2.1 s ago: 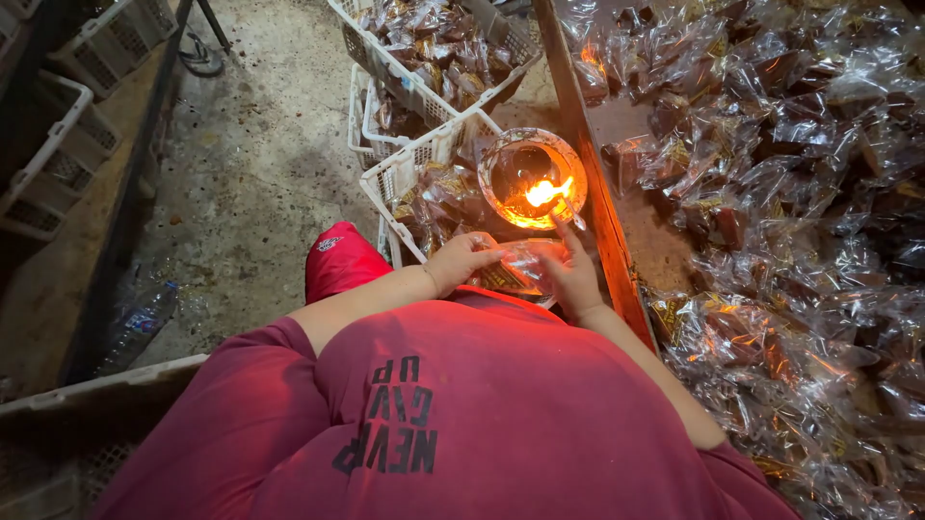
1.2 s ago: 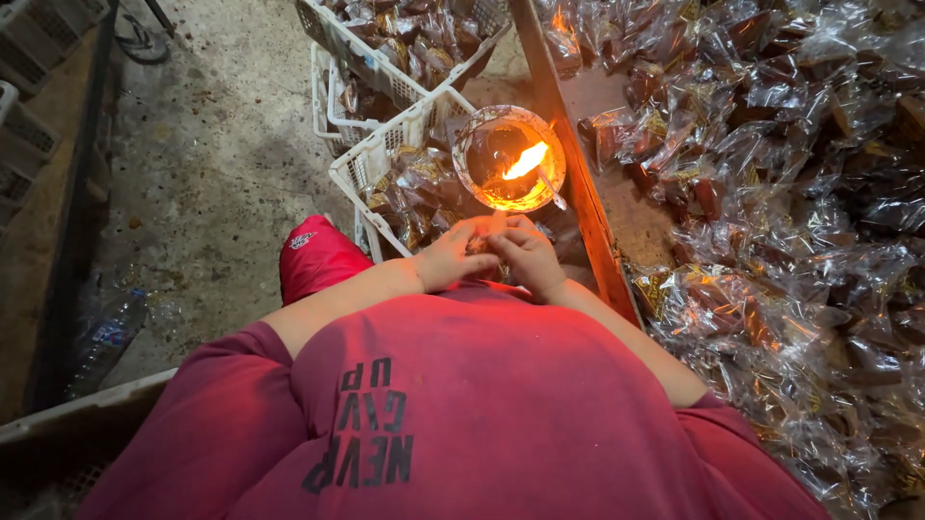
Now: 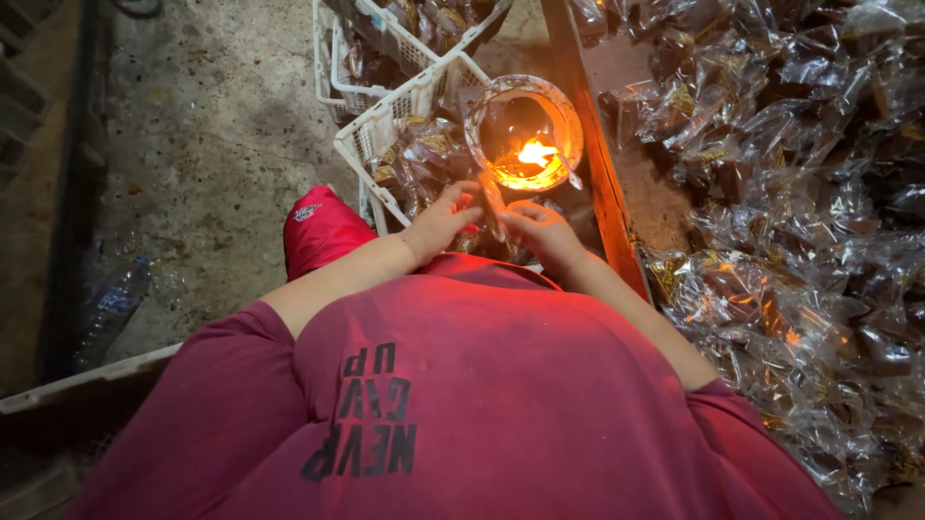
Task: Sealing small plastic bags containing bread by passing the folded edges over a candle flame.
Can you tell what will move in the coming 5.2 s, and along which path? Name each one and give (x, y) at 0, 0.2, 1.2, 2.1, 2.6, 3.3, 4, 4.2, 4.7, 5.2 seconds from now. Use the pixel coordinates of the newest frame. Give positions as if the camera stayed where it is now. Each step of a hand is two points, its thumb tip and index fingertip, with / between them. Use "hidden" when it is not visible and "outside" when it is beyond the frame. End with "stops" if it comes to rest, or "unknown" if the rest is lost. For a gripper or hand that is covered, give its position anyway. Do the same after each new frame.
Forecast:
bread in clear plastic bag: hidden hidden (587, 170) (485, 220) (498, 224) (489, 220) (494, 213) (491, 217) hidden hidden
bread in clear plastic bag: hidden hidden hidden hidden hidden hidden hidden hidden (693, 155) (673, 151)
left hand: (481, 210)/(480, 188) (479, 209)/(472, 195) (489, 215)/(478, 175) (473, 205)/(473, 205) (477, 211)/(472, 211) (503, 240)/(495, 219) (484, 224)/(478, 242) (488, 228)/(486, 200) (473, 210)/(459, 205) (477, 208)/(478, 195)
right hand: (497, 214)/(510, 231) (512, 201)/(515, 218) (605, 160)/(598, 153) (512, 221)/(502, 215) (526, 202)/(529, 185) (494, 208)/(491, 207) (512, 191)/(512, 197) (499, 214)/(499, 227) (671, 164)/(708, 142) (653, 158)/(666, 163)

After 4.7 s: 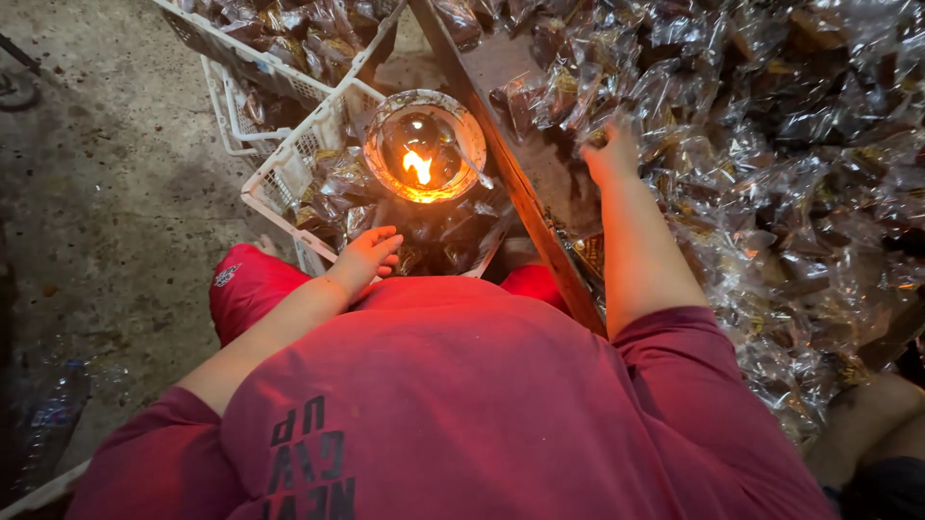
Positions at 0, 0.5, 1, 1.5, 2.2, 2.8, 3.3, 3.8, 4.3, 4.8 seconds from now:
bread in clear plastic bag: (598, 133) (574, 136) (412, 231) (423, 239) (436, 245) (427, 237) (423, 255) (450, 214) (429, 239) hidden
bread in clear plastic bag: hidden hidden (562, 210) (562, 210) (562, 210) (562, 210) (562, 210) (562, 210) (562, 210) (564, 180)
left hand: (403, 235)/(391, 232) (405, 233)/(405, 219) (405, 228)/(401, 211) (407, 233)/(403, 206) (415, 229)/(413, 239) (428, 260)/(422, 250) (409, 221)/(420, 211) (409, 233)/(418, 240) (421, 238)/(419, 220) (397, 227)/(386, 214)
right hand: (581, 146)/(609, 118) (559, 146)/(571, 148) (435, 240)/(435, 221) (426, 264)/(426, 211) (452, 211)/(444, 200) (458, 193)/(466, 198) (421, 246)/(426, 252) (452, 189)/(454, 196) (422, 234)/(437, 251) (577, 175)/(579, 171)

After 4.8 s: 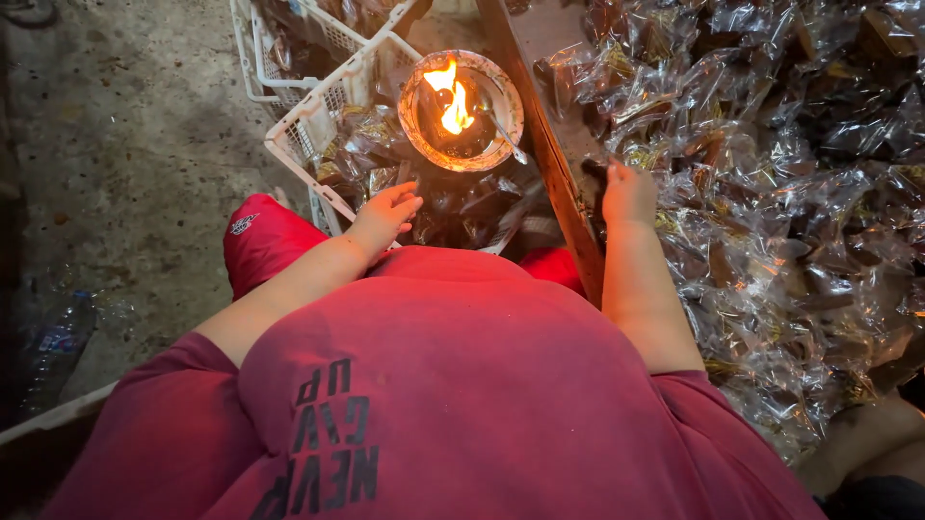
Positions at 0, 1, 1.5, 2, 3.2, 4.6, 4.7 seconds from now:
bread in clear plastic bag: (601, 170) (433, 223) (429, 235) (454, 206) hidden hidden hidden
left hand: (421, 200)/(411, 185) (433, 210)/(432, 203) (470, 247)/(455, 215) (451, 238)/(451, 234) (322, 254)/(291, 227) (330, 244)/(297, 215) (353, 215)/(327, 173)
right hand: (610, 168)/(612, 165) (482, 209)/(483, 218) (461, 216)/(462, 214) (478, 167)/(482, 168) (803, 195)/(861, 175) (655, 129)/(685, 99) (647, 131)/(655, 132)

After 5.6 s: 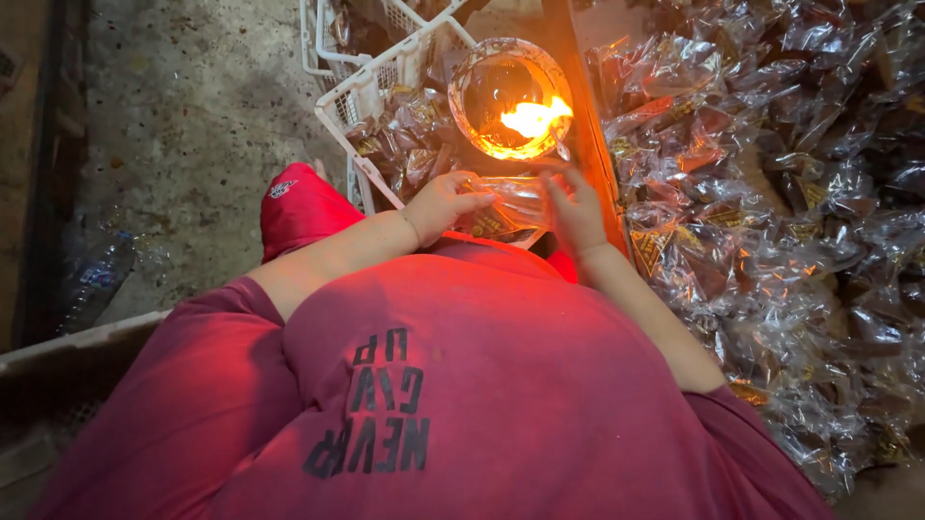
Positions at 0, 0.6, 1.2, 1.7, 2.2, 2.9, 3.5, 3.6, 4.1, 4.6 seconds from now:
bread in clear plastic bag: hidden hidden hidden hidden (620, 160) (487, 194) (481, 198) (480, 204) (502, 211) (492, 196)
left hand: (491, 199)/(481, 194) (509, 222)/(499, 204) (494, 209)/(487, 224) (492, 199)/(495, 189) (483, 199)/(481, 183) (476, 186)/(488, 169) (484, 190)/(482, 173) (485, 190)/(483, 176) (486, 203)/(479, 202) (496, 219)/(488, 200)
right hand: (544, 180)/(543, 167) (534, 170)/(536, 151) (523, 151)/(521, 162) (513, 181)/(508, 193) (614, 181)/(621, 155) (535, 195)/(518, 183) (504, 201)/(500, 209) (502, 203)/(499, 215) (522, 190)/(516, 176) (542, 165)/(544, 163)

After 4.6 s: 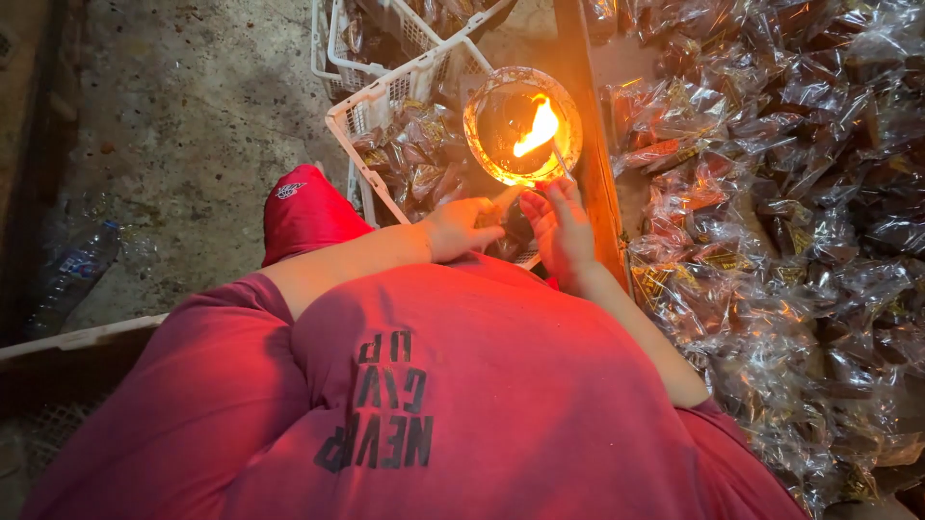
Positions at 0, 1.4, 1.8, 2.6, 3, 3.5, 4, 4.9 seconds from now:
bread in clear plastic bag: hidden hidden hidden (757, 205) (505, 233) (502, 219) (500, 221) (518, 207)
left hand: (502, 233)/(494, 213) (500, 231)/(492, 207) (489, 222)/(476, 187) (482, 220)/(487, 208) (496, 236)/(500, 221) (482, 206)/(477, 206) (512, 245)/(498, 215) (492, 222)/(484, 247)
right hand: (552, 183)/(553, 181) (495, 218)/(499, 235) (638, 192)/(652, 179) (803, 218)/(800, 209) (517, 218)/(520, 197) (522, 221)/(533, 231) (509, 208)/(508, 208) (526, 169)/(524, 181)

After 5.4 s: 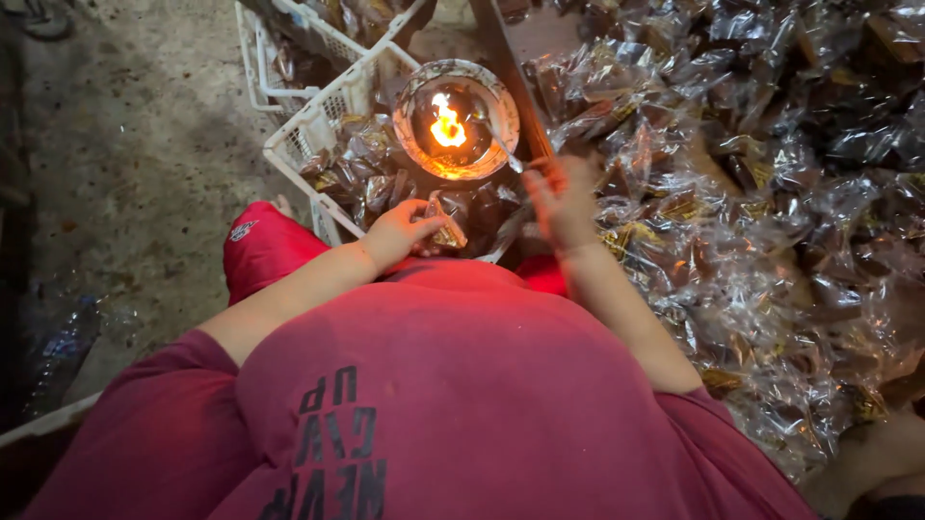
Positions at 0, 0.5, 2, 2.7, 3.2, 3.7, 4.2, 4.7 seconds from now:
bread in clear plastic bag: hidden (635, 147) (460, 225) (479, 205) (452, 223) hidden hidden hidden
bread in clear plastic bag: hidden hidden hidden hidden hidden hidden (669, 149) (453, 246)
left hand: (445, 221)/(435, 210) (445, 214)/(448, 209) (468, 254)/(463, 234) (405, 214)/(412, 199) (446, 238)/(444, 245) (437, 242)/(436, 230) (436, 242)/(436, 231) (450, 251)/(453, 232)
right hand: (526, 172)/(529, 163) (646, 150)/(634, 148) (459, 228)/(466, 213) (481, 189)/(482, 195) (466, 211)/(475, 219) (532, 204)/(531, 198) (645, 143)/(677, 139) (464, 236)/(466, 235)

